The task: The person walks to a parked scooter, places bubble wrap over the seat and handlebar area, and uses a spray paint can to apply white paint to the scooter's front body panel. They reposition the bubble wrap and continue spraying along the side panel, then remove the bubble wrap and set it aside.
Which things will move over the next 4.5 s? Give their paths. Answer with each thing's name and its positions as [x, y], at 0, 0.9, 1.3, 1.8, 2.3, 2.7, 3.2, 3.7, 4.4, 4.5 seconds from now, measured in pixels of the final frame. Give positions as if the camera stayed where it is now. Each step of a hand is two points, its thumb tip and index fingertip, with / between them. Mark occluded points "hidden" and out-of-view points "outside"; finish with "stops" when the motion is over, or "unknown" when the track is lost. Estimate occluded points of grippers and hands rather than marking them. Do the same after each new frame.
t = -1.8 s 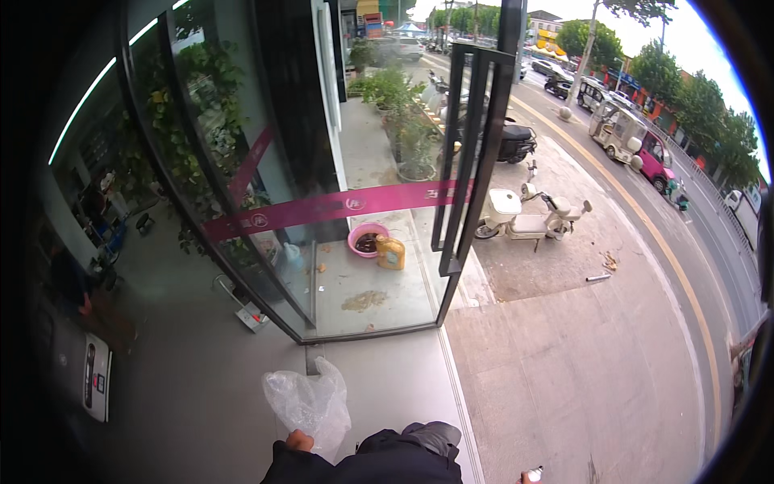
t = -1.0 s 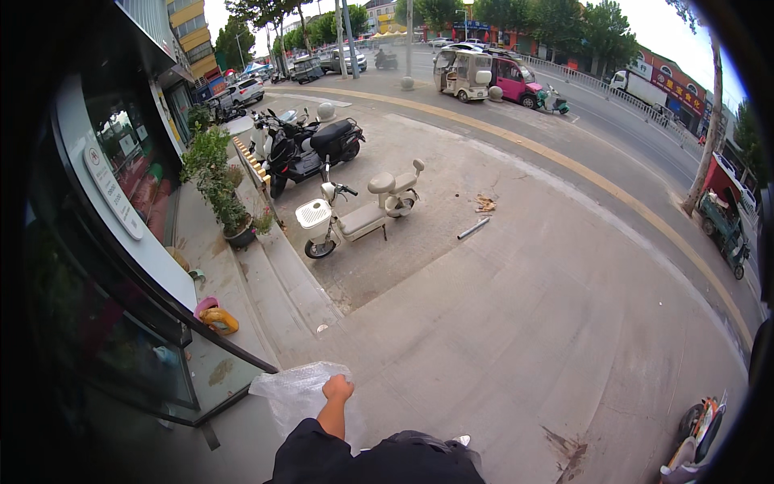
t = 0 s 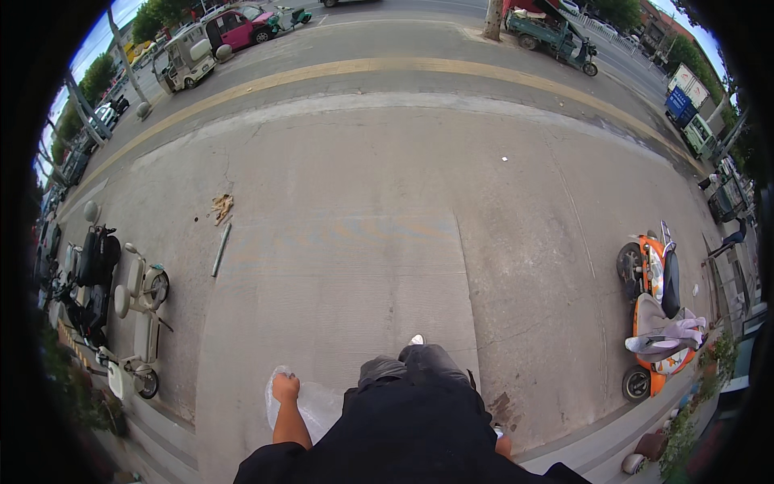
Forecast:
clear bubble wrap sheet: [310, 409] [480, 144] [529, 136] [596, 131] [624, 139] [638, 145] [664, 146] [662, 144] [677, 147] [677, 148]
white spray paint can: [498, 432] [582, 279] [612, 168] [630, 196] [663, 167] [674, 176] [684, 169] [690, 164] [697, 165] [698, 163]
left hand: [294, 376]/[291, 381] [503, 148]/[496, 150] [535, 146]/[530, 146] [600, 122]/[596, 123] [621, 136]/[619, 137] [639, 143]/[636, 143] [661, 138]/[659, 137] [664, 147]/[662, 147] [678, 147]/[676, 146] [678, 148]/[676, 147]
right hand: [484, 437]/[497, 438] [577, 274]/[582, 283] [608, 164]/[613, 169] [626, 190]/[628, 198] [661, 164]/[664, 168] [672, 174]/[674, 177] [675, 178]/[676, 183] [689, 163]/[691, 165] [696, 164]/[697, 167] [698, 162]/[699, 165]

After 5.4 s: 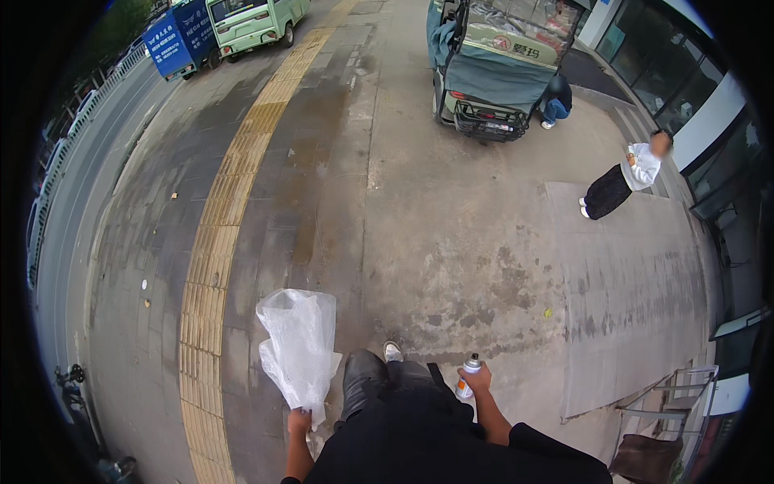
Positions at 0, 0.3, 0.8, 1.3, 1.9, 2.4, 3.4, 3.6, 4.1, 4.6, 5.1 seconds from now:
clear bubble wrap sheet: [300, 346] [308, 318] [309, 135] [330, 79] [363, 21] [390, 15] [434, 22] [443, 21] [448, 36] [454, 42] [452, 36]
white spray paint can: [468, 376] [451, 164] [438, 155] [421, 82] [376, 30] [397, 21] [425, 28] [439, 32] [457, 47] hidden hidden
left hand: [312, 405]/[305, 401] [317, 357]/[311, 363] [293, 117]/[290, 117] [324, 88]/[326, 90] [368, 25]/[367, 27] [399, 15]/[398, 16] [456, 29]/[454, 31] [455, 26]/[455, 29] [474, 32]/[478, 33] [469, 50]/[473, 52] [457, 43]/[467, 46]
right hand: [464, 372]/[479, 368] [436, 166]/[453, 160] [424, 155]/[438, 155] [415, 82]/[424, 82] [370, 31]/[376, 29] [395, 19]/[401, 22] [430, 23]/[435, 39] [443, 29]/[446, 34] [459, 45]/[455, 50] [455, 48]/[441, 54] [452, 40]/[442, 40]

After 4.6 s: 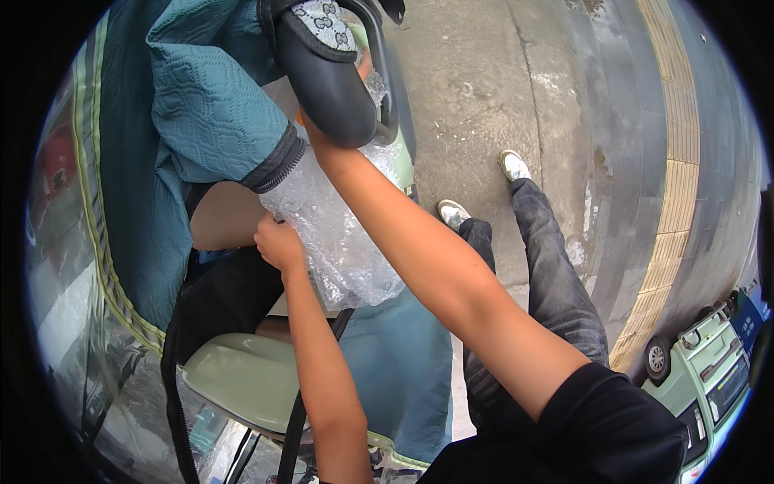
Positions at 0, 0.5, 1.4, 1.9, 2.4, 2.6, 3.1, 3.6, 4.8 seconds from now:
clear bubble wrap sheet: [333, 224] [326, 217] [315, 197] [296, 177] [277, 149] [273, 147] [296, 132] [334, 122] [311, 164]
white spray paint can: hidden hidden [477, 191] [512, 192] [479, 189] [460, 203] [473, 212] [481, 154] [475, 223]
left hand: [285, 211]/[275, 211] [317, 210]/[274, 190] [260, 179]/[249, 163] [240, 159]/[227, 148] [261, 161]/[252, 153] [268, 173]/[272, 166] [279, 169]/[288, 165] [291, 137]/[281, 138] [258, 164]/[254, 162]
right hand: [302, 70]/[371, 41] [295, 71]/[354, 31] [461, 189]/[474, 160] [515, 166]/[487, 151] [471, 171]/[475, 155] [448, 186]/[454, 164] [466, 190]/[475, 177] [484, 140]/[499, 126] [468, 209]/[491, 181]

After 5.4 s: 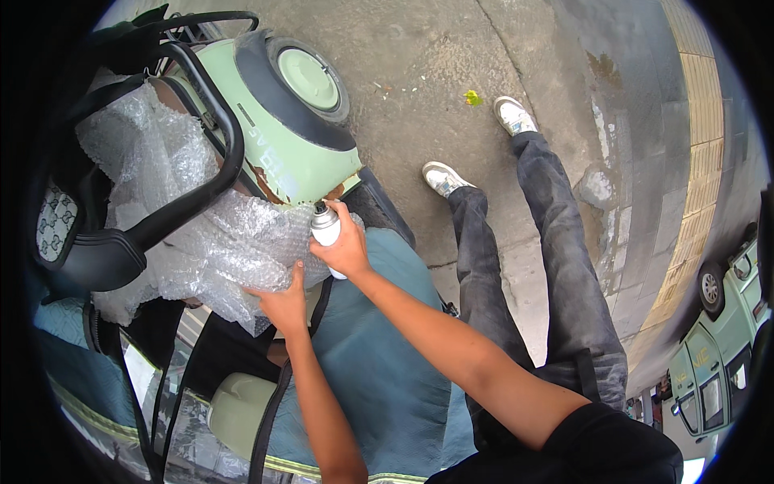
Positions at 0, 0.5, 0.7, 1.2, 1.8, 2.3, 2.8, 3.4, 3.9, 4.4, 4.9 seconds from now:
clear bubble wrap sheet: [206, 224] [221, 229] [226, 230] [228, 243] [227, 245] [221, 246] [223, 248] stops
white spray paint can: [329, 238] [346, 219] [353, 210] [384, 200] [322, 202] [310, 211] [324, 203] [376, 214] [375, 213] [371, 224] [370, 224]
left hand: [296, 259]/[236, 278] [270, 243]/[214, 263] [287, 246]/[228, 267] [295, 257]/[231, 285] [289, 251]/[227, 281] [291, 256]/[243, 267] [292, 252]/[252, 253] [294, 256]/[264, 262] [295, 278]/[267, 274] [298, 283]/[273, 287] [294, 286]/[262, 275]
right hand: [313, 238]/[327, 200] [340, 229]/[343, 199] [347, 221]/[348, 192] [363, 188]/[381, 155] [301, 212]/[287, 156] [297, 228]/[274, 188] [299, 213]/[291, 166] [350, 212]/[341, 176] [353, 209]/[353, 177] [346, 219]/[346, 189] [346, 220]/[346, 189]

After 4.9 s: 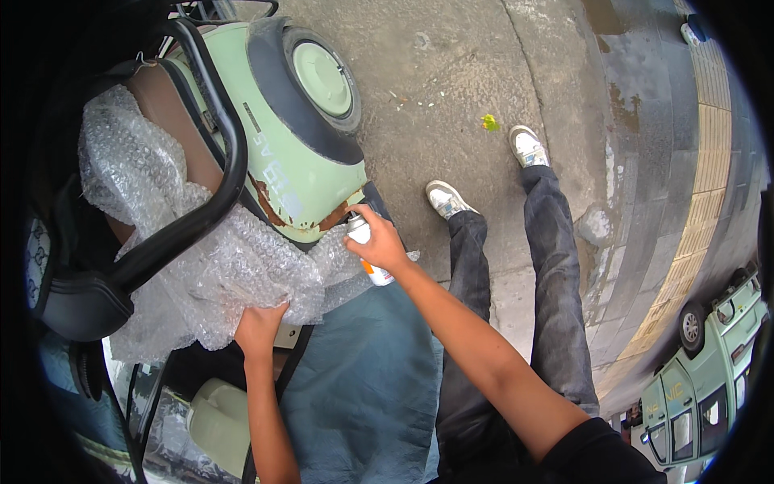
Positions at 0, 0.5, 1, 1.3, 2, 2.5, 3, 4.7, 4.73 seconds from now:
clear bubble wrap sheet: [215, 252] [214, 254] [211, 254] [209, 253] [216, 251] [219, 252] [217, 267] [221, 225] [222, 226]
white spray paint can: [369, 249] [365, 248] [366, 244] [383, 237] [393, 251] [346, 253] [359, 233] [329, 287] [329, 287]
left hand: [284, 303]/[249, 287] [283, 300]/[253, 295] [283, 301]/[250, 289] [286, 301]/[256, 297] [285, 304]/[254, 300] [255, 305]/[216, 298] [217, 303]/[187, 303] [252, 236]/[212, 215] [251, 233]/[209, 212]
right hand: [344, 241]/[347, 208] [343, 236]/[349, 206] [344, 232]/[350, 204] [363, 223]/[373, 196] [373, 235]/[391, 203] [348, 223]/[364, 215] [369, 204]/[379, 203] [326, 305]/[290, 266] [326, 305]/[288, 266]

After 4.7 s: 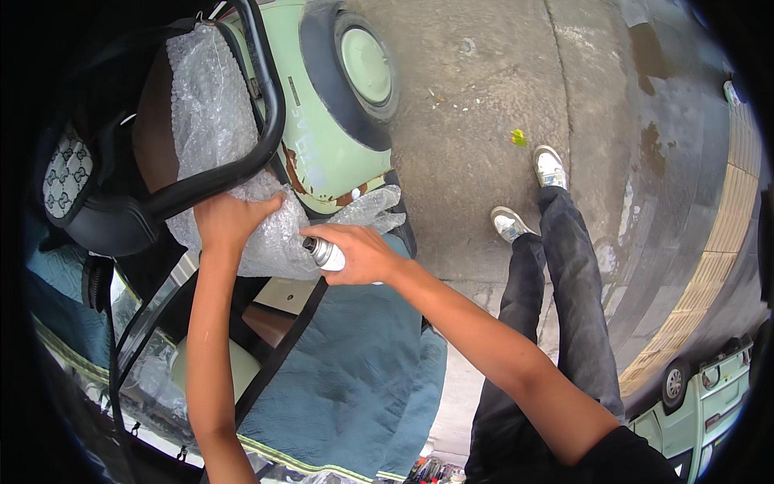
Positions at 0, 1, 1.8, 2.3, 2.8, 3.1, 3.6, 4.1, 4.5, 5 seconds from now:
clear bubble wrap sheet: [248, 181] [250, 199] [237, 197] stops
white spray paint can: [334, 257] [387, 239] [365, 208] [358, 190] [347, 166] [343, 157] [340, 165] [336, 154] [339, 163] [349, 180]
left hand: [273, 193]/[238, 166] [298, 239]/[250, 184] [298, 235]/[250, 183] [301, 235]/[251, 183] [302, 233]/[252, 182] stops
right hand: [328, 273]/[301, 229] [362, 237]/[368, 187] [346, 209]/[335, 161] [333, 190]/[325, 143] [326, 175]/[322, 125] [316, 152]/[320, 101] [315, 166]/[311, 119] [301, 147]/[313, 97] [306, 165]/[305, 118] [318, 184]/[313, 136]

